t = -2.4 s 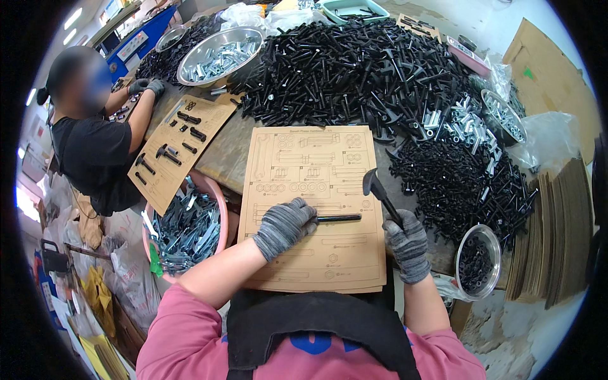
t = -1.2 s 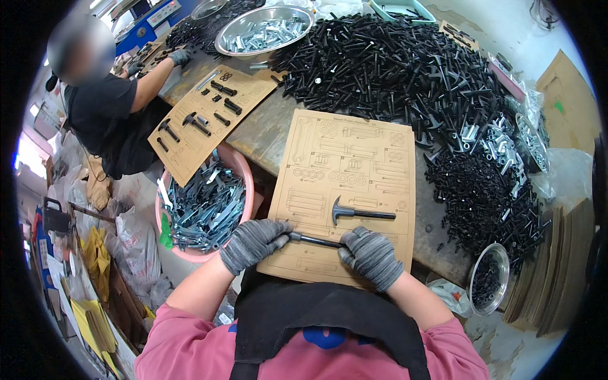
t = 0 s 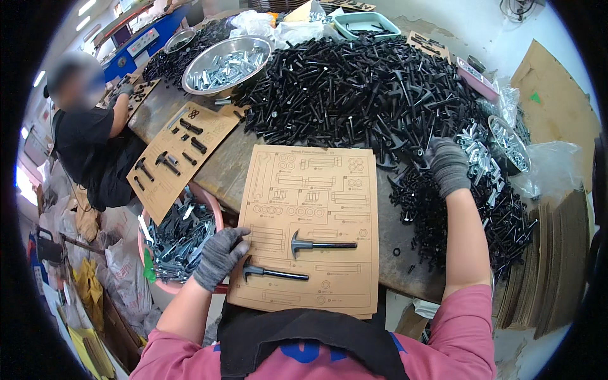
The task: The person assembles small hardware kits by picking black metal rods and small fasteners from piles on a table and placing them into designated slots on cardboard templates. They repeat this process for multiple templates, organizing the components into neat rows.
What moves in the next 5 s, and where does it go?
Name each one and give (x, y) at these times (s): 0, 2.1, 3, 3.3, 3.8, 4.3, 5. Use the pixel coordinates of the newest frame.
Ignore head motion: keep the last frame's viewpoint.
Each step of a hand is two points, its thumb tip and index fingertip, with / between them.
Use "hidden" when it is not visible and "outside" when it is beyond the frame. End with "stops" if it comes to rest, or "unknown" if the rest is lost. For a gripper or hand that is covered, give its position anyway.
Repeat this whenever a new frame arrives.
pair of black bolts: hidden hidden hidden hidden (371, 198) (343, 192) (352, 198)
thin black bolt: hidden hidden hidden hidden (363, 227) (367, 189) (350, 222)
left hand: (247, 246)/(246, 232) (270, 239)/(277, 225) (280, 241)/(283, 227) (293, 240)/(298, 225) (360, 209)/(372, 184) (326, 193)/(327, 185) (343, 202)/(346, 190)
right hand: (430, 153)/(431, 149) (511, 262)/(518, 262) (521, 254)/(527, 253) (519, 219)/(523, 215) (369, 207)/(368, 191) (360, 195)/(367, 186) (361, 223)/(360, 216)

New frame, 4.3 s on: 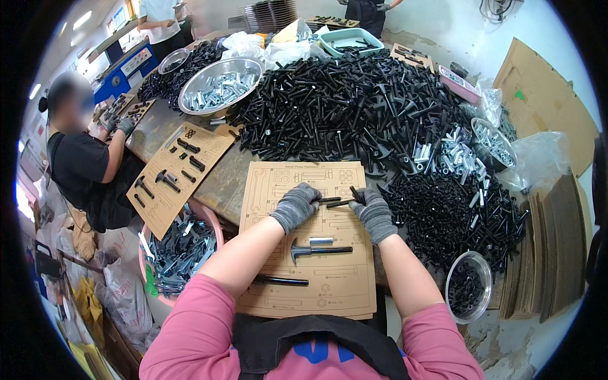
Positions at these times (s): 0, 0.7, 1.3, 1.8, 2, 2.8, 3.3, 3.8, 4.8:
thin black bolt: (356, 196) (343, 228) (352, 226) (348, 222) stops
left hand: (319, 203)/(319, 196) (335, 210)/(337, 199) (340, 227)/(341, 217) (330, 223)/(334, 218) (303, 208)/(303, 198) (302, 213)/(301, 203) (319, 211)/(320, 194) (389, 224)/(397, 215) (387, 227)/(389, 222)
right hand: (351, 203)/(356, 194) (353, 228)/(352, 223) (389, 229)/(390, 218) (385, 233)/(386, 223) (350, 260)/(348, 251) (290, 305)/(296, 299) (388, 265)/(394, 253) (406, 253)/(408, 248) (401, 258)/(406, 252)

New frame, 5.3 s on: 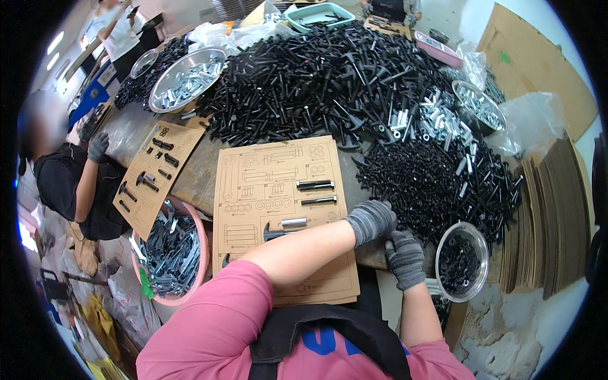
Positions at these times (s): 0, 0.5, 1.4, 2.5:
left hand: (382, 228)/(387, 223) (271, 189)/(279, 186) (266, 201)/(264, 183) (334, 185)/(336, 170)
right hand: (389, 242)/(392, 235) (328, 197)/(327, 192) (289, 184)/(291, 177) (397, 189)/(403, 181)

